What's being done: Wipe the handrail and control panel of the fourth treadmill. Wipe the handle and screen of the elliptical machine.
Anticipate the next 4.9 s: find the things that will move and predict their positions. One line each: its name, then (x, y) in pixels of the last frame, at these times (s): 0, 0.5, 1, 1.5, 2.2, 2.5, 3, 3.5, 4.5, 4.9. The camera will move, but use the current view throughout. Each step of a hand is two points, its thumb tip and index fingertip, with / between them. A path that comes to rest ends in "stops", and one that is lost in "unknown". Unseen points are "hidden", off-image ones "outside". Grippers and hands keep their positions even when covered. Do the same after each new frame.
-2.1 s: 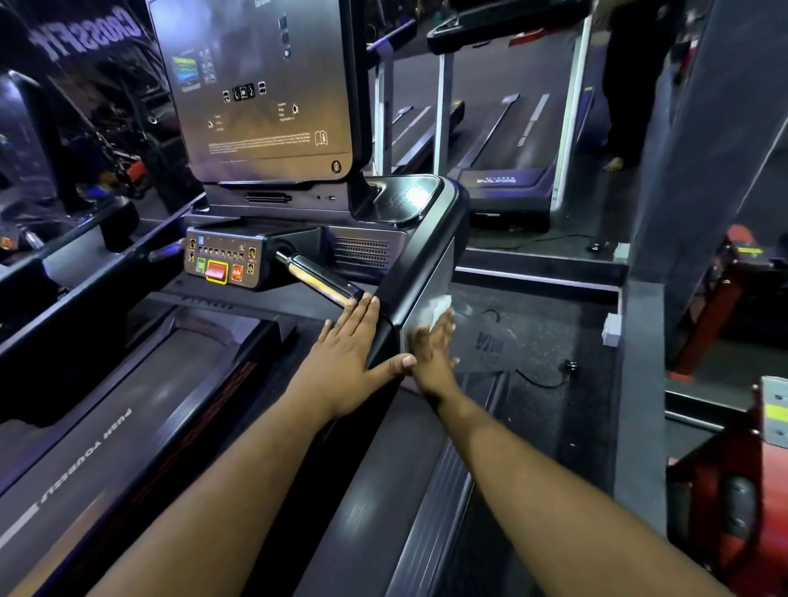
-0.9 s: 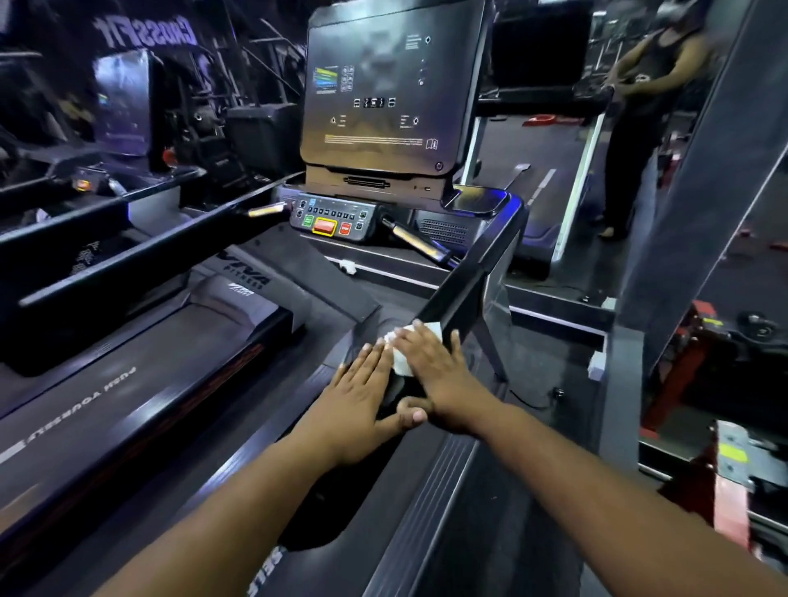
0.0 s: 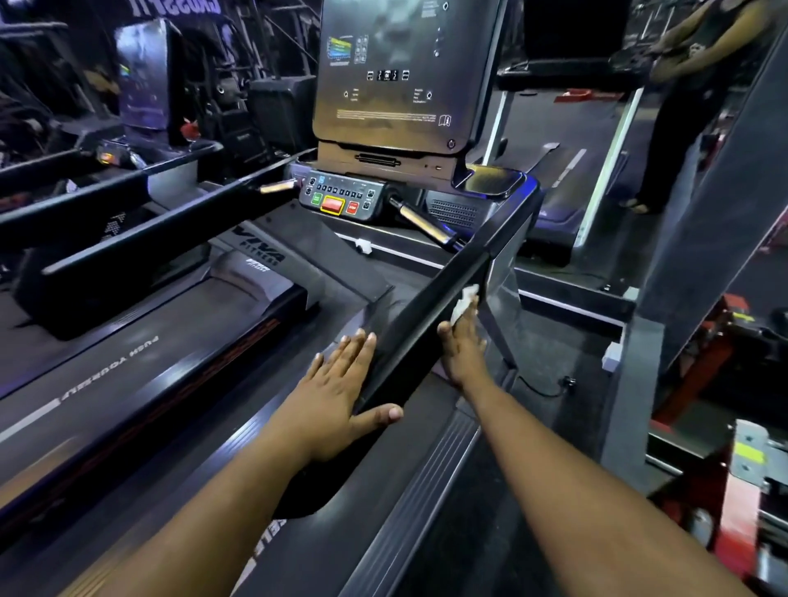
white cleaning wipe: (464, 304) (443, 316) (288, 463) outside hidden hidden hidden hidden outside outside
left hand: (396, 409)/(370, 333) (395, 402)/(369, 334) (287, 464)/(260, 410) outside unknown
right hand: (436, 320)/(468, 294) (417, 327)/(453, 310) (267, 513)/(276, 453) outside outside unknown

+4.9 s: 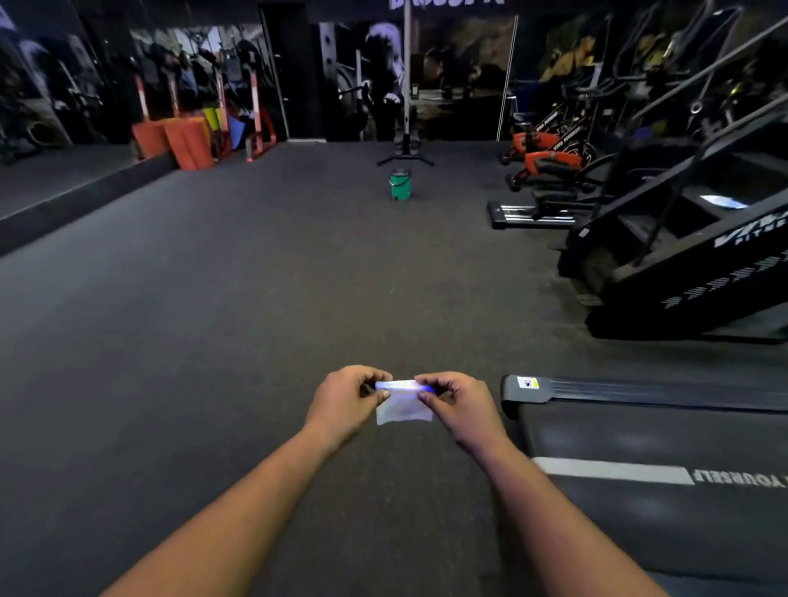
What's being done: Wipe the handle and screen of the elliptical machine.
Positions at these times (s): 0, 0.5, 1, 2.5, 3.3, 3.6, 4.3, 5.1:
white cleaning wipe: (404, 401) (411, 248) (434, 187) (500, 134) (546, 116) (573, 110) (622, 101) (671, 54)
left hand: (383, 397)/(389, 383) (403, 246)/(404, 246) (430, 180)/(431, 180) (499, 129)/(498, 133) (547, 111)/(546, 114) (573, 107)/(574, 110) (621, 99)/(620, 102) (668, 54)/(668, 55)
right hand: (422, 399)/(417, 385) (423, 240)/(423, 239) (440, 182)/(446, 176) (506, 131)/(503, 138) (552, 113)/(550, 115) (579, 107)/(578, 109) (626, 98)/(626, 99) (674, 52)/(674, 51)

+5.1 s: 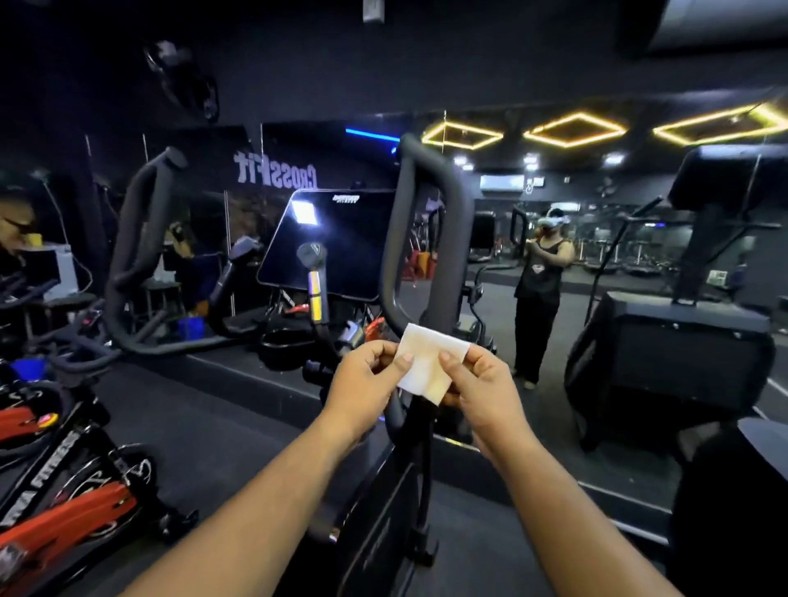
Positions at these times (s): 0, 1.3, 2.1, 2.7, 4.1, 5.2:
white cleaning wipe: (428, 362) (415, 161) (410, 154) (410, 154) (434, 260) (410, 158)
left hand: (406, 358)/(408, 360) (411, 217)/(392, 180) (410, 219)/(394, 181) (410, 221)/(395, 183) (405, 238)/(394, 202) (372, 237)/(367, 211)
right hand: (443, 357)/(435, 350) (440, 182)/(417, 157) (428, 169)/(414, 137) (430, 171)/(411, 142) (451, 277)/(424, 261) (408, 179)/(391, 146)

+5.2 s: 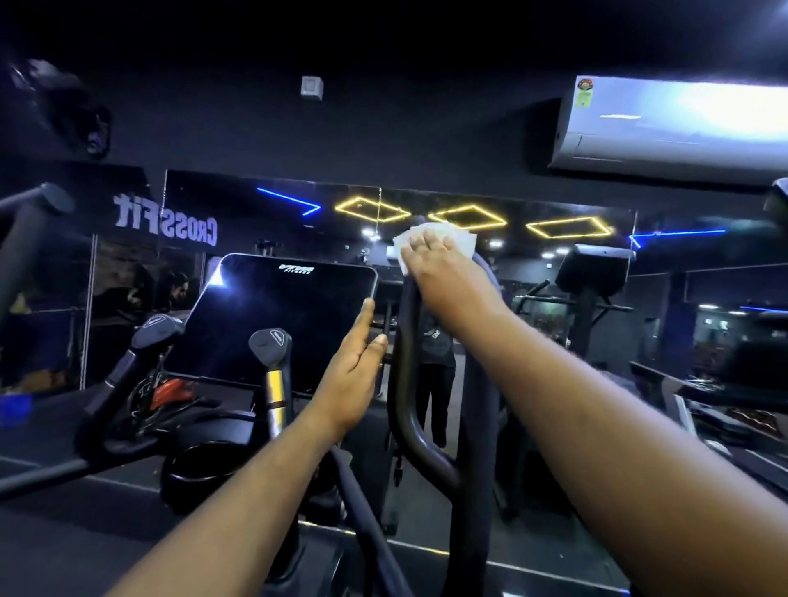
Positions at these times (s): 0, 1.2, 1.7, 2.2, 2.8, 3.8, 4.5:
white cleaning wipe: (433, 243) (419, 384) (459, 473) (480, 298) (501, 334) (482, 335) (486, 348)
left hand: (381, 335)/(370, 299) (414, 340)/(421, 292) (427, 377)/(425, 317) (424, 373)/(420, 319) (432, 371)/(426, 315) (464, 339)/(453, 344) (468, 334)/(455, 342)
right hand: (431, 267)/(409, 226) (433, 414)/(407, 380) (489, 484)/(450, 460) (496, 313)/(471, 282) (488, 303)/(485, 310) (475, 367)/(485, 319) (500, 358)/(496, 334)

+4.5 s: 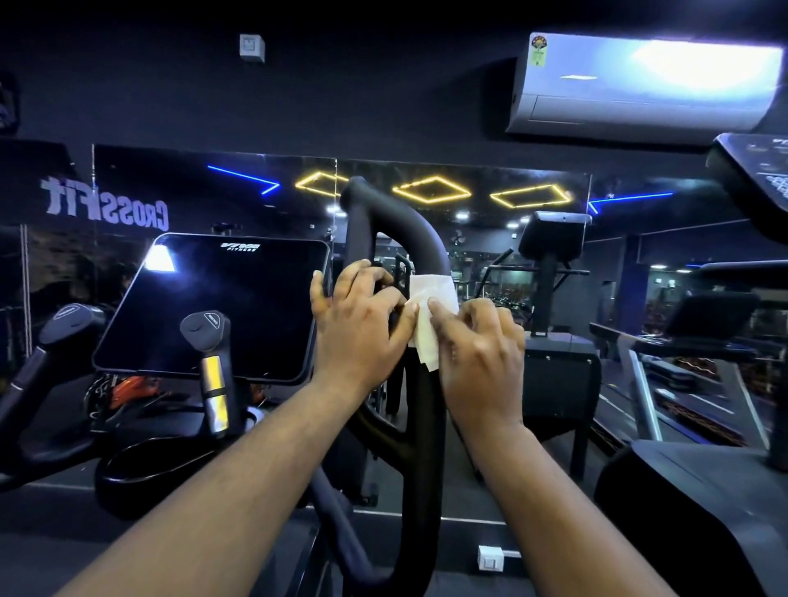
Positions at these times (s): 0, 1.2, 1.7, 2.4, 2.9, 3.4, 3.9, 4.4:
white cleaning wipe: (431, 315) (416, 285) (418, 281) (434, 310) (428, 330) (434, 355) (415, 458) (403, 433)
left hand: (411, 302)/(401, 312) (384, 322)/(375, 268) (384, 326)/(375, 271) (386, 330)/(374, 272) (384, 333)/(371, 272) (379, 369)/(373, 312) (379, 428)/(375, 370) (359, 469)/(352, 396)
right hand: (445, 325)/(440, 300) (410, 298)/(434, 240) (425, 270)/(441, 226) (431, 304)/(462, 256) (411, 349)/(445, 296) (407, 400)/(435, 340) (426, 505)/(410, 448) (418, 484)/(395, 438)

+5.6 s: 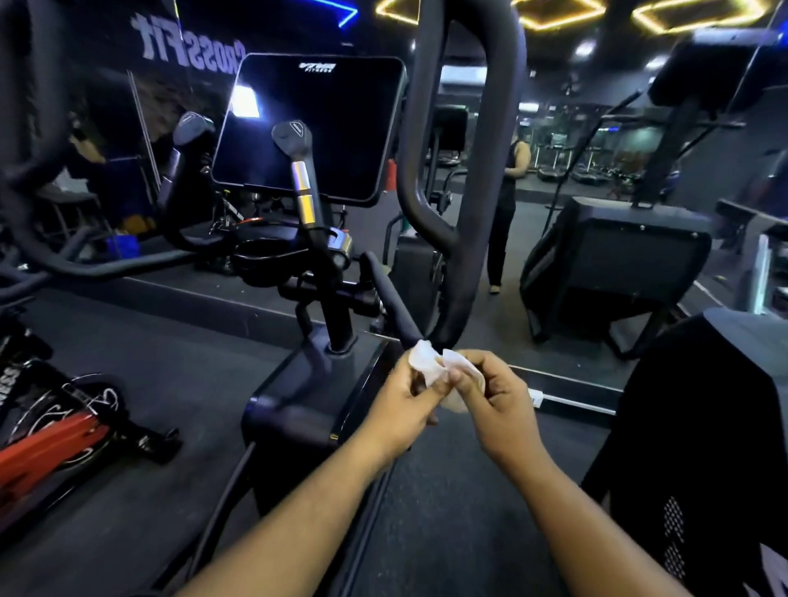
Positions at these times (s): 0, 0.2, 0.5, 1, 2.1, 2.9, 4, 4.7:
white cleaning wipe: (445, 370) (466, 393) (507, 372) (513, 333) (454, 277) (447, 210) (481, 80) (466, 144)
left hand: (453, 373)/(440, 351) (462, 389)/(458, 384) (497, 365)/(490, 368) (510, 340)/(499, 321) (447, 275)/(444, 268) (489, 206)/(483, 194) (536, 128)/(523, 89) (515, 142)/(521, 98)
right hand: (453, 372)/(447, 362) (463, 391)/(468, 376) (526, 364)/(527, 369) (507, 308)/(505, 310) (455, 253)/(446, 250) (444, 194)/(441, 190) (465, 91)/(474, 52) (441, 159)/(460, 130)

